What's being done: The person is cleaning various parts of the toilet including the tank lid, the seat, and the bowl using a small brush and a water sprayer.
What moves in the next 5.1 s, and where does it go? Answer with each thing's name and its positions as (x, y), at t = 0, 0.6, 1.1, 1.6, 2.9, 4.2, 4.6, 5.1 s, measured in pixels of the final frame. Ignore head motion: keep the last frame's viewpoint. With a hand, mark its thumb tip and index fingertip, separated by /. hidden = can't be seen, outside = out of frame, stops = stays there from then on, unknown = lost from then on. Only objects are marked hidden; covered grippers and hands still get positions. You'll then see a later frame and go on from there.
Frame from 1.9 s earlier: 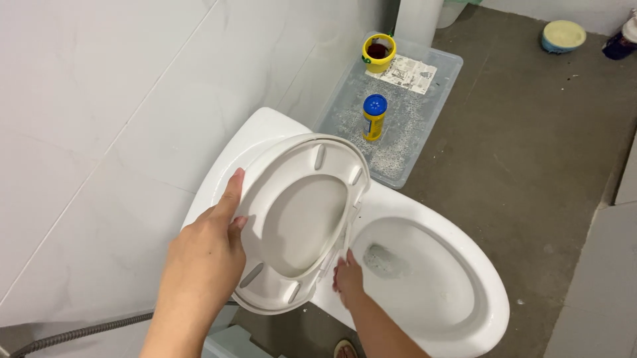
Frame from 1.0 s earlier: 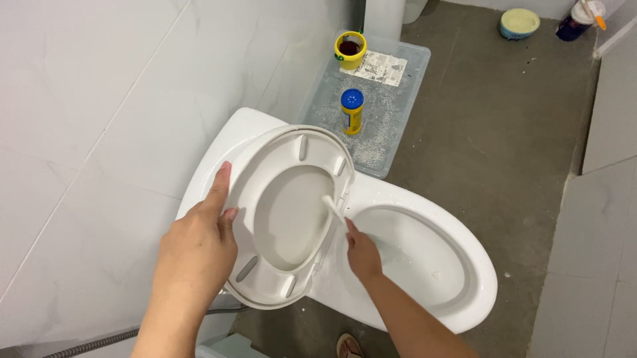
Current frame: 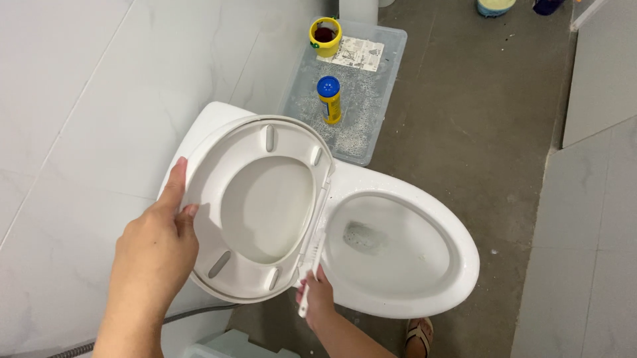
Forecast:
small white scrub brush: (314, 271) (301, 271) (301, 294) (319, 252) (287, 302) (265, 306) (275, 307) (280, 303)
white toilet seat with lid: (261, 207) (263, 207) (261, 210) (258, 213) (255, 214) (257, 222) stops
right hand: (307, 278)/(310, 268) (292, 283)/(295, 272) (296, 299)/(307, 285) (320, 260)/(319, 262) (281, 317)/(290, 300) (262, 322)/(270, 297) (270, 320)/(280, 295) (272, 309)/(285, 290)

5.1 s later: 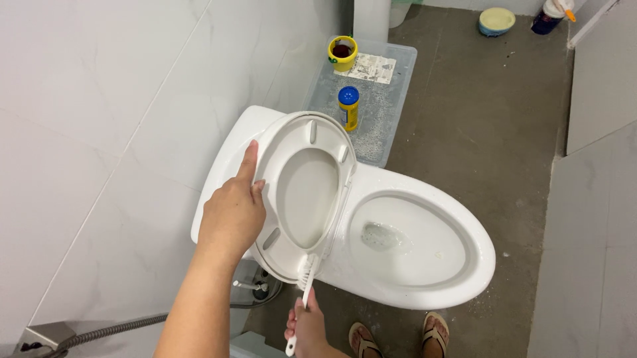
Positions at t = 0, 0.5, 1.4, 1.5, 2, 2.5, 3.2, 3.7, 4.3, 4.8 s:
small white scrub brush: (306, 291) (310, 273) (294, 292) (293, 278) (295, 246) (282, 236) (284, 236) (273, 239) (278, 233) (291, 182)
right hand: (299, 296)/(309, 280) (302, 290)/(309, 276) (287, 307)/(299, 286) (287, 302)/(296, 277) (295, 262)/(297, 236) (280, 262)/(285, 236) (283, 261)/(290, 237) (273, 264)/(280, 237) (288, 244)/(286, 217) (294, 199)/(297, 175)

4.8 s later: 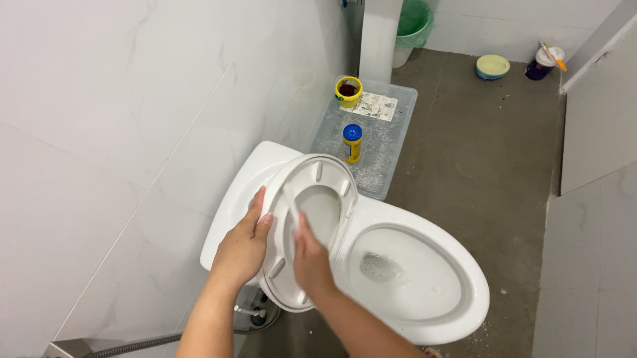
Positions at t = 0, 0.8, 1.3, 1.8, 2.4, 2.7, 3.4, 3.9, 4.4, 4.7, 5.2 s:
small white scrub brush: (296, 215) (324, 202) (331, 176) (340, 212) (345, 218) (342, 219) (346, 227) (348, 214) (341, 237) (350, 238) (358, 278)
left hand: (269, 216)/(261, 188) (273, 212)/(274, 176) (273, 206)/(274, 177) (279, 203)/(275, 178) (273, 206)/(259, 192) (273, 206)/(258, 192) (271, 205)/(257, 195) (271, 206)/(256, 197) (268, 209)/(253, 199) (270, 206)/(255, 198) (272, 202)/(257, 194)
right hand: (298, 231)/(301, 208) (320, 214)/(326, 197) (325, 195)/(332, 182) (339, 226)/(344, 213) (341, 229)/(349, 219) (341, 230)/(350, 216) (347, 245)/(351, 227) (342, 225)/(350, 215) (340, 247)/(341, 246) (347, 249)/(353, 242) (365, 300)/(365, 279)

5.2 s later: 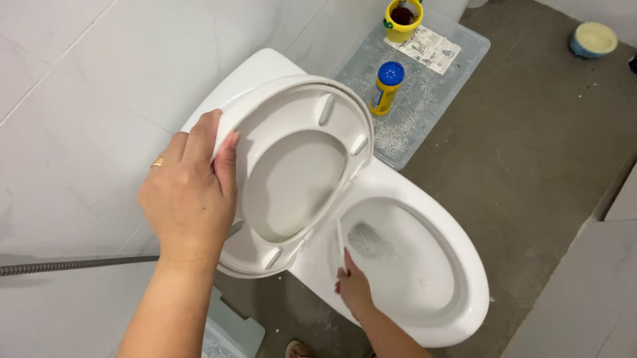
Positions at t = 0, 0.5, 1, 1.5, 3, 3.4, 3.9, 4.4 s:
small white scrub brush: (341, 247) (289, 280) (329, 268) (328, 251) (360, 194) (392, 196) (409, 195) (447, 233)
left hand: (237, 134)/(217, 115) (236, 130)/(218, 108) (242, 133)/(223, 103) (238, 133)/(220, 103) (223, 141)/(209, 114) (221, 140)/(210, 114) (212, 140)/(204, 121) (207, 137)/(202, 121)
right hand: (341, 272)/(348, 250) (289, 299)/(296, 281) (320, 296)/(333, 275) (320, 279)/(331, 257) (360, 206)/(367, 192) (400, 213)/(408, 192) (409, 221)/(418, 200) (454, 250)/(447, 252)

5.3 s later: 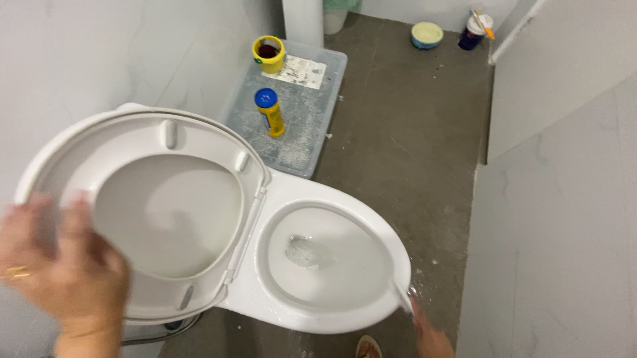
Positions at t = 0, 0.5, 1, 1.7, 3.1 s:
small white scrub brush: (404, 299) (322, 314) (274, 313) (317, 313) (399, 251)
white toilet seat with lid: (157, 214) (147, 207) (147, 207) (163, 202) (150, 208)
left hand: (85, 236)/(83, 200) (263, 330)/(266, 303) (214, 320)/(193, 303) (146, 293)/(123, 280) (167, 310)/(145, 317)
right hand: (416, 306)/(416, 285) (339, 339)/(338, 318) (289, 341)/(289, 313) (326, 333)/(328, 317) (398, 274)/(406, 256)

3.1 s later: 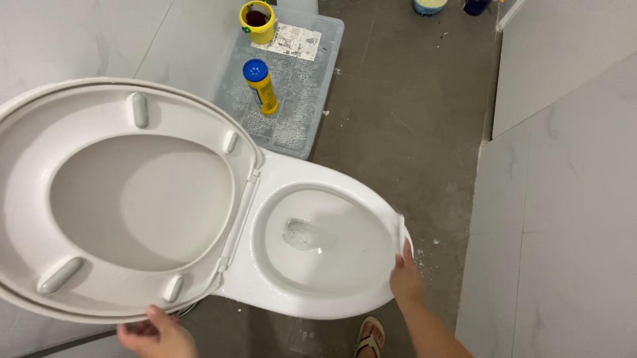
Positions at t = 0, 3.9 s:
small white scrub brush: (400, 237) (260, 314)
white toilet seat with lid: (129, 201) (246, 149)
left hand: (157, 306)/(135, 314) outside
right hand: (399, 261)/(408, 242) (275, 326)/(260, 320)

